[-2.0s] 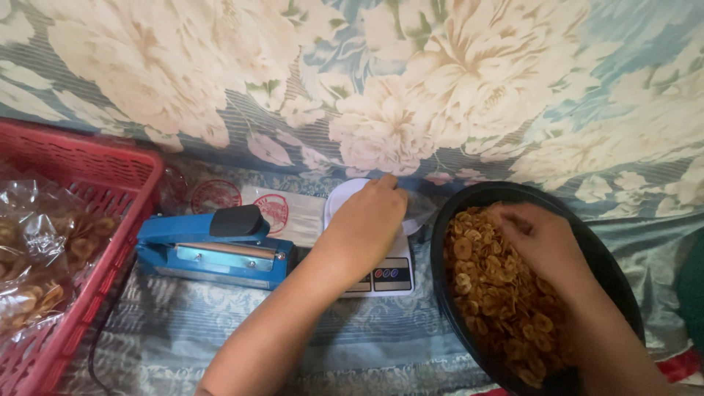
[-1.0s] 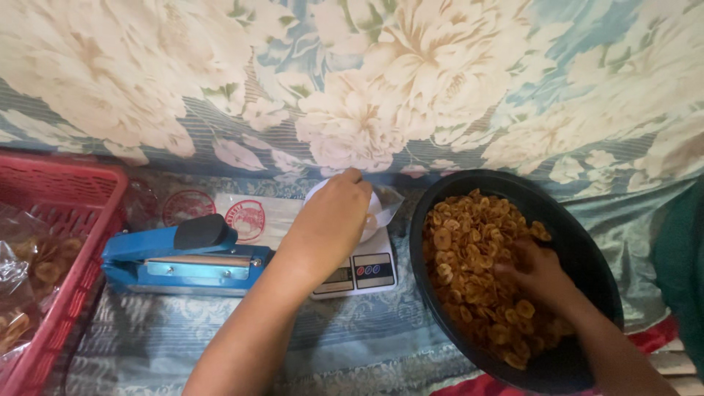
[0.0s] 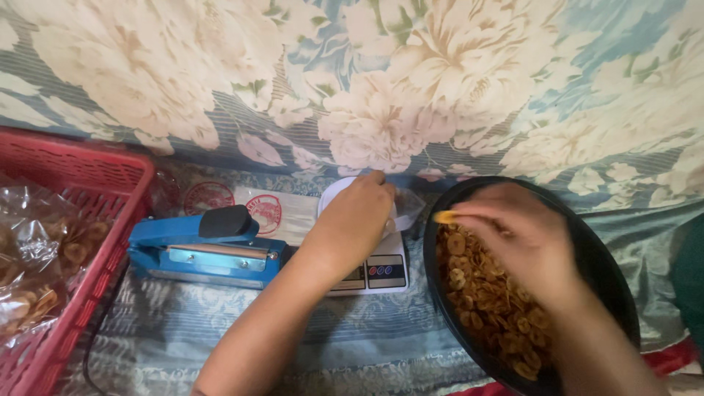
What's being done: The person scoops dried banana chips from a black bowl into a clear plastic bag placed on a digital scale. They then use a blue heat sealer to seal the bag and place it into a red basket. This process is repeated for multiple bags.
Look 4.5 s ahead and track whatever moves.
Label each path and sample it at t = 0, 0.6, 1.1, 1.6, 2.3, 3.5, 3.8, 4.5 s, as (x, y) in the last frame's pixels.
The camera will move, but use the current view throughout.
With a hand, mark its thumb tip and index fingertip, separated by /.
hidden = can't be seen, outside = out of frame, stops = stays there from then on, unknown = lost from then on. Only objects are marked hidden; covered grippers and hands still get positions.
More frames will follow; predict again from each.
clear plastic bag: (405, 208) (393, 207) (394, 207) (395, 207) (401, 210) (421, 218) (434, 228) (450, 232)
banana chip: hidden hidden hidden hidden hidden (428, 181) (438, 193) (456, 197)
left hand: (386, 219)/(390, 201) (381, 211)/(376, 198) (382, 213)/(376, 203) (382, 211)/(379, 201) (383, 222)/(383, 204) (422, 196)/(421, 193) (433, 212)/(428, 206) (438, 220)/(437, 218)
right hand: (463, 226)/(460, 208) (494, 267)/(504, 232) (514, 237)/(508, 231) (500, 262)/(497, 249) (425, 206)/(423, 186) (441, 193)/(434, 166) (443, 207)/(439, 170) (508, 196)/(491, 177)

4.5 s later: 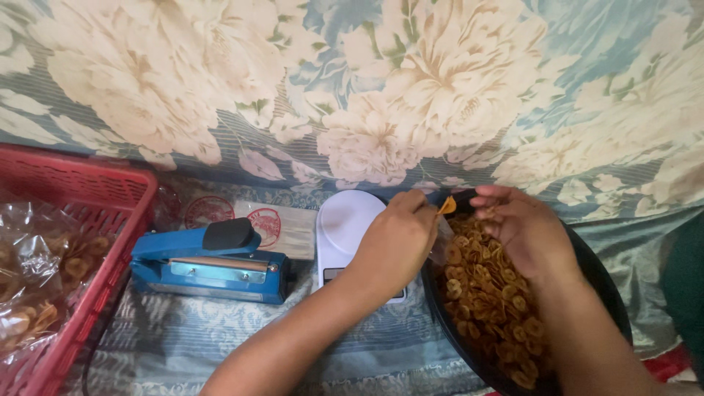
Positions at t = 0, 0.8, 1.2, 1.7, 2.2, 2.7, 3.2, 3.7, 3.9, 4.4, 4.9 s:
clear plastic bag: (442, 239) (452, 243) (420, 221) (408, 224) (381, 228) (381, 229) (378, 224) (403, 231) (398, 221) stops
banana chip: (447, 206) (454, 217) (462, 200) (423, 191) (411, 196) (397, 203) hidden hidden hidden hidden hidden
left hand: (430, 227)/(429, 226) (430, 247)/(434, 230) (414, 206)/(415, 201) (405, 206)/(407, 201) (380, 201)/(390, 192) (374, 202)/(384, 197) (368, 195)/(382, 186) (401, 208)/(405, 203) (382, 198)/(393, 191) (377, 198)/(390, 193) (377, 197)/(390, 190)
right hand: (496, 206)/(479, 189) (461, 219)/(448, 210) (467, 198)/(460, 185) (435, 192)/(428, 188) (415, 195)/(405, 183) (399, 197)/(386, 182) (407, 198)/(398, 180) (422, 211)/(412, 196) (484, 202)/(475, 185) (509, 287)/(528, 263) (506, 288)/(520, 261)

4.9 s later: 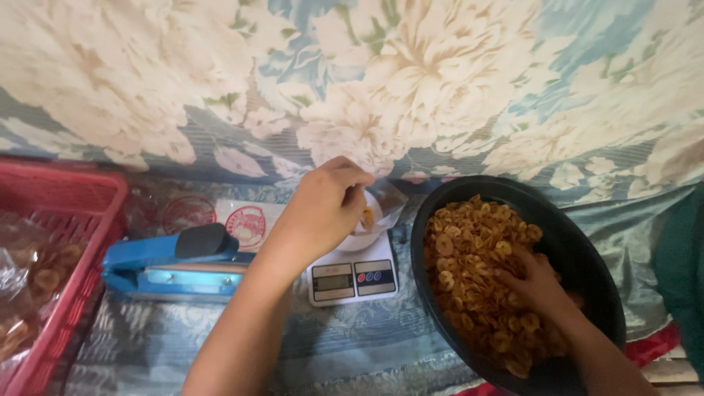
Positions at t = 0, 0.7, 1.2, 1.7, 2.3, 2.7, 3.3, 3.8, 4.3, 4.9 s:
clear plastic bag: (378, 210) (377, 211) (377, 212) (386, 213) (382, 212) (397, 215) (389, 215) (392, 222) (390, 218) (406, 226)
left hand: (356, 189)/(370, 181) (354, 192)/(367, 183) (356, 193)/(367, 185) (366, 202)/(376, 195) (361, 198)/(370, 187) (381, 208)/(387, 204) (370, 204)/(376, 200) (380, 209)/(382, 208) (375, 210)/(374, 208) (396, 221)/(400, 213)
right hand: (498, 274)/(512, 246) (489, 233)/(481, 224) (459, 274)/(452, 255) (417, 207)/(416, 188) (441, 246)/(439, 238) (447, 212)/(442, 196) (480, 241)/(483, 229) (421, 215)/(418, 198) (467, 251)/(481, 249) (421, 219)/(420, 205)

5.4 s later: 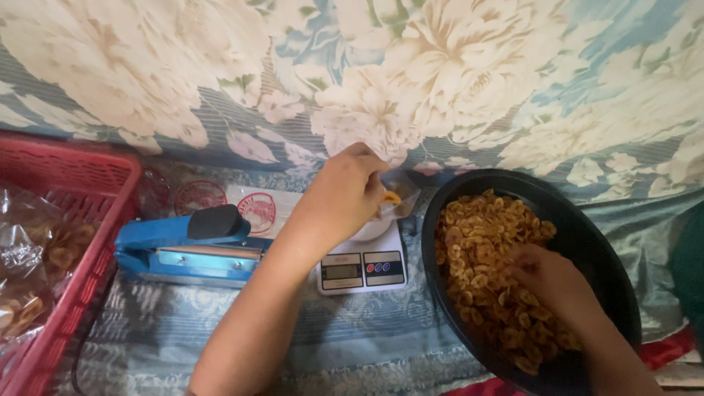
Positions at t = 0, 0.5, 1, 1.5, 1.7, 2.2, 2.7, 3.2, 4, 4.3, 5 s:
clear plastic bag: (394, 198) (414, 216) (405, 207) (420, 218) (411, 213) (407, 210) (424, 220) (409, 206) (411, 210) (388, 208) (383, 201)
left hand: (375, 179)/(387, 169) (402, 205)/(406, 198) (386, 192)/(395, 184) (403, 207)/(405, 204) (396, 200)/(399, 200) (394, 194)/(399, 191) (410, 209)/(414, 206) (389, 190)/(399, 180) (396, 196)/(403, 189) (381, 186)/(394, 176) (370, 202)/(368, 185)
right hand: (513, 273)/(516, 259) (445, 213)/(446, 187) (506, 255)/(513, 248) (461, 210)/(453, 189) (486, 212)/(480, 194) (507, 265)/(513, 262) (456, 217)/(456, 200) (480, 264)/(479, 254) (482, 220)/(479, 201) (428, 221)/(393, 191) (420, 202)/(414, 198)

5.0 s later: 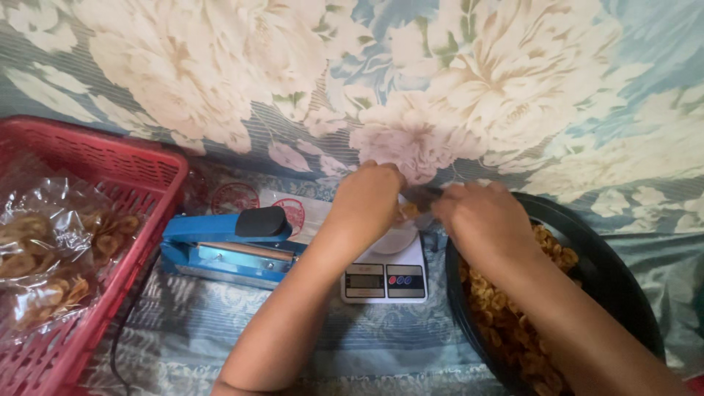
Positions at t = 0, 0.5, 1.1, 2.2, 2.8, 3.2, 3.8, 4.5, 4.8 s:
clear plastic bag: (411, 209) (408, 210) (397, 227) (410, 230) (385, 208) (420, 221) (414, 213) stops
banana chip: hidden hidden hidden hidden (494, 253) (451, 220) hidden hidden hidden
left hand: (398, 210)/(397, 193) (401, 208)/(407, 210) (395, 193)/(396, 189) (401, 220)/(412, 214) (412, 250)/(410, 229) (408, 214)/(411, 211) (403, 194)/(423, 183) (409, 198)/(424, 186) (418, 212)/(418, 200)
right hand: (449, 213)/(443, 208) (432, 234)/(419, 217) (509, 255)/(505, 241) (531, 291)/(533, 282) (504, 272)/(506, 255) (462, 232)/(463, 218) (525, 223)/(521, 209) (551, 264)/(549, 251) (451, 224)/(454, 209)

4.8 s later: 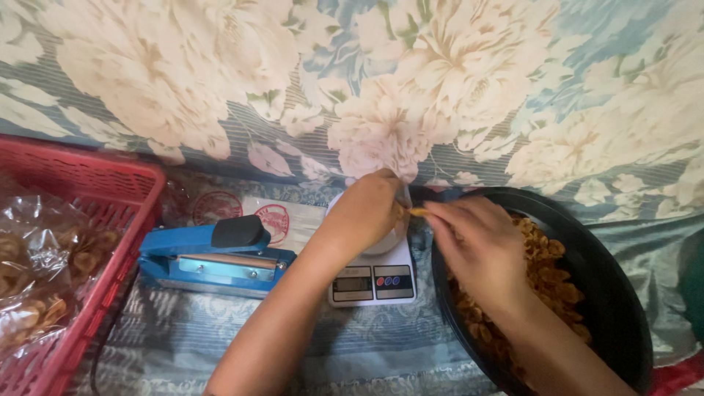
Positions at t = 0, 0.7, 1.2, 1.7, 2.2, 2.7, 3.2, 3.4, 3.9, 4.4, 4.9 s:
clear plastic bag: (400, 211) (393, 234) (385, 227) (385, 227) (385, 219) (381, 222) (378, 221) (378, 221) (364, 200) (390, 223) (375, 216)
left hand: (400, 210)/(400, 198) (384, 242)/(386, 242) (373, 228)/(373, 200) (379, 213)/(384, 206) (375, 212)/(380, 200) (372, 214)/(375, 202) (371, 223)/(370, 191) (369, 212)/(370, 190) (383, 236)/(387, 238) (383, 221)/(385, 215) (353, 202)/(357, 191)
right hand: (431, 218)/(433, 203) (458, 219)/(457, 207) (505, 220)/(506, 203) (417, 280)/(398, 264) (373, 238)/(367, 206) (384, 237)/(382, 222) (523, 246)/(528, 234) (491, 259)/(483, 245) (508, 240)/(499, 231) (506, 267)/(510, 256) (529, 283)/(530, 275)

